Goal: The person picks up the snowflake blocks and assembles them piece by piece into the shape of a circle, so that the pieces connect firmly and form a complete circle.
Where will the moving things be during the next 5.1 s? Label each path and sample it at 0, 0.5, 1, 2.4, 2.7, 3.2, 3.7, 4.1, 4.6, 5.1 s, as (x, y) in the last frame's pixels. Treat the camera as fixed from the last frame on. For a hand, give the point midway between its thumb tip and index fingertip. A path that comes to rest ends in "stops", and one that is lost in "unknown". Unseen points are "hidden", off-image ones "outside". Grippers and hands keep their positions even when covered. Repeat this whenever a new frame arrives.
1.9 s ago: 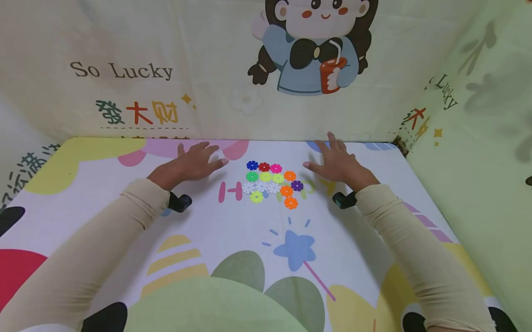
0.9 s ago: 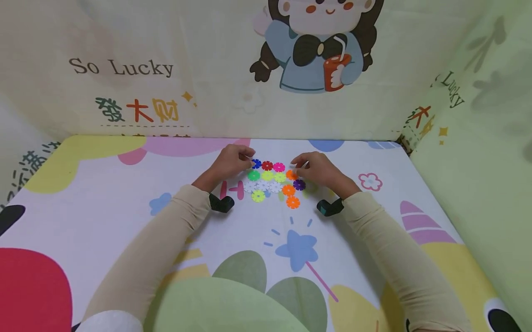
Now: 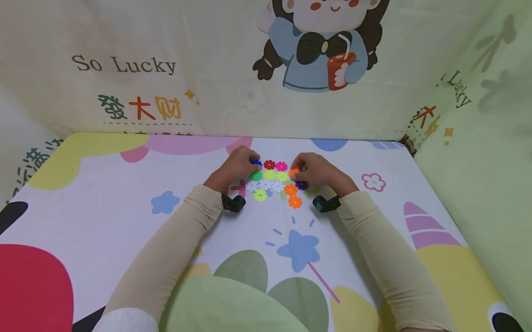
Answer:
blue snowflake block: (258, 164) (254, 164) (262, 173) (265, 176) (265, 177) (264, 180) (264, 180) (263, 178) (260, 179) (259, 181)
orange snowflake block: (294, 172) (296, 165) (294, 166) (276, 173) (276, 174) (272, 174) (272, 175) (272, 175) (267, 175) (267, 172)
left hand: (260, 163) (254, 159) (263, 168) (264, 170) stops
right hand: (293, 175) (299, 172) (297, 166) (279, 175) (279, 177) (276, 178) (275, 179) (277, 179) (288, 190) (291, 189)

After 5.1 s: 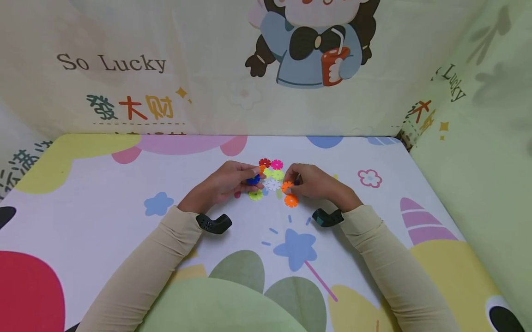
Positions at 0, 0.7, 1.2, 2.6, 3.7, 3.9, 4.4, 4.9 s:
blue snowflake block: (254, 180) (257, 188) (258, 191) (253, 189) (241, 182) (241, 181) (244, 185) (247, 188)
orange snowflake block: (262, 171) (265, 176) (268, 182) (262, 183) (249, 176) (249, 174) (250, 176) (253, 178)
orange snowflake block: (287, 186) (283, 175) (278, 172) (272, 176) (256, 169) (256, 167) (257, 168) (260, 171)
left hand: (260, 172) (265, 178) (267, 182) (266, 180) (255, 170) (254, 168) (254, 168) (256, 172)
right hand: (286, 188) (287, 175) (282, 170) (276, 177) (288, 195) (289, 200) (289, 203) (287, 198)

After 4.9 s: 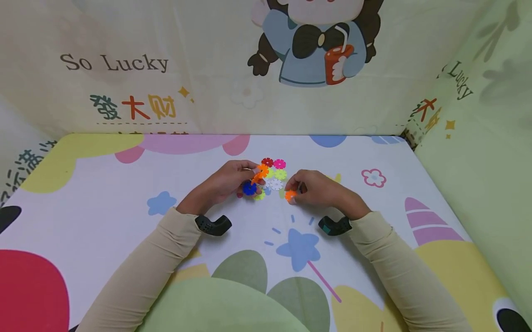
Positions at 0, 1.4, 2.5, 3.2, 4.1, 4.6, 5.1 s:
blue snowflake block: (249, 188) (255, 192) (258, 197) (255, 198) (259, 204) (264, 204) (254, 208)
orange snowflake block: (256, 178) (260, 183) (264, 188) (262, 189) (264, 195) (265, 193) (253, 195)
orange snowflake block: (263, 171) (265, 174) (270, 181) (268, 183) (270, 187) (266, 184) (256, 185)
orange snowflake block: (290, 195) (286, 180) (282, 178) (277, 181) (277, 183) (272, 177) (259, 178)
left hand: (259, 172) (262, 176) (267, 184) (266, 184) (269, 187) (266, 185) (256, 181)
right hand: (289, 197) (289, 181) (287, 180) (283, 183) (282, 184) (283, 179) (298, 181)

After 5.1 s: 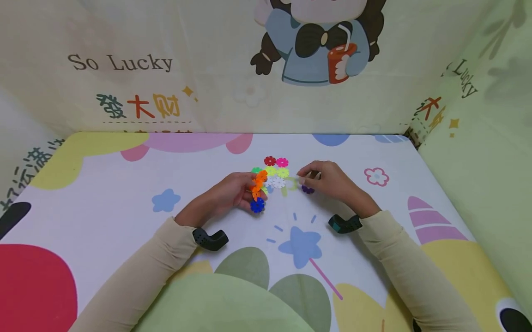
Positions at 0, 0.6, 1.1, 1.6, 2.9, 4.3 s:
blue snowflake block: (257, 206) (260, 211) (260, 214) (264, 217) (266, 221) (265, 227)
orange snowflake block: (256, 194) (258, 199) (257, 202) (260, 206) (264, 211) (262, 217)
orange snowflake block: (258, 184) (259, 191) (257, 193) (259, 196) (263, 202) (261, 209)
orange snowflake block: (262, 176) (264, 182) (259, 183) (259, 189) (264, 194) (267, 198)
purple snowflake block: (308, 189) (307, 188) (308, 187) (309, 180) (278, 181) (273, 187)
left hand: (259, 180) (264, 191) (262, 191) (264, 193) (270, 199) (271, 201)
right hand: (301, 180) (306, 188) (308, 190) (310, 180) (279, 178) (275, 184)

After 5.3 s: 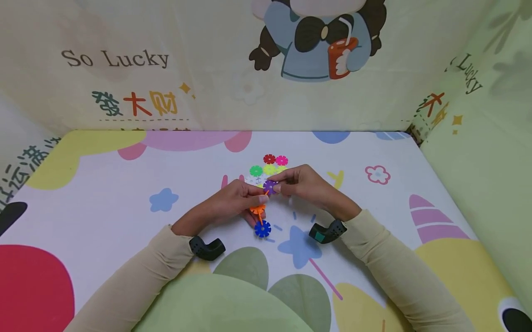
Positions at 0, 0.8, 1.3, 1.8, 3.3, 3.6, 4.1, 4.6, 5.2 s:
blue snowflake block: (263, 229) (265, 226) (265, 224) (260, 231) (269, 231) (272, 232) stops
left hand: (268, 204) (269, 200) (267, 193) stops
right hand: (271, 185) (270, 184) (274, 180) (280, 177) (278, 184) (279, 184) (281, 184) (281, 182) (277, 184)

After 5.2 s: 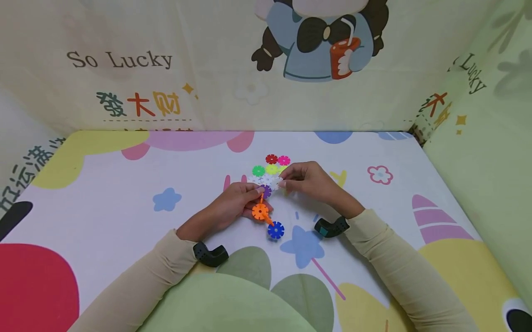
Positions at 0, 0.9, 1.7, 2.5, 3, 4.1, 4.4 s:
blue snowflake block: (276, 230) (268, 233) (265, 238) (280, 238) (284, 236) (292, 234) (292, 234)
orange snowflake block: (269, 220) (262, 222) (260, 226) (272, 231) (274, 229) (281, 230) (280, 230)
orange snowflake block: (260, 211) (255, 212) (255, 215) (263, 221) (264, 222) (269, 226) (269, 226)
orange snowflake block: (262, 199) (258, 200) (259, 203) (261, 209) (262, 211) (264, 216) (264, 216)
purple snowflake block: (265, 191) (265, 194) (265, 196) (262, 197) (261, 197) (261, 206) (261, 206)
white snowflake block: (275, 183) (273, 188) (272, 189) (267, 188) stops
right hand: (279, 184) (276, 190) (276, 192) (281, 182) (292, 171) (286, 170) (283, 170)

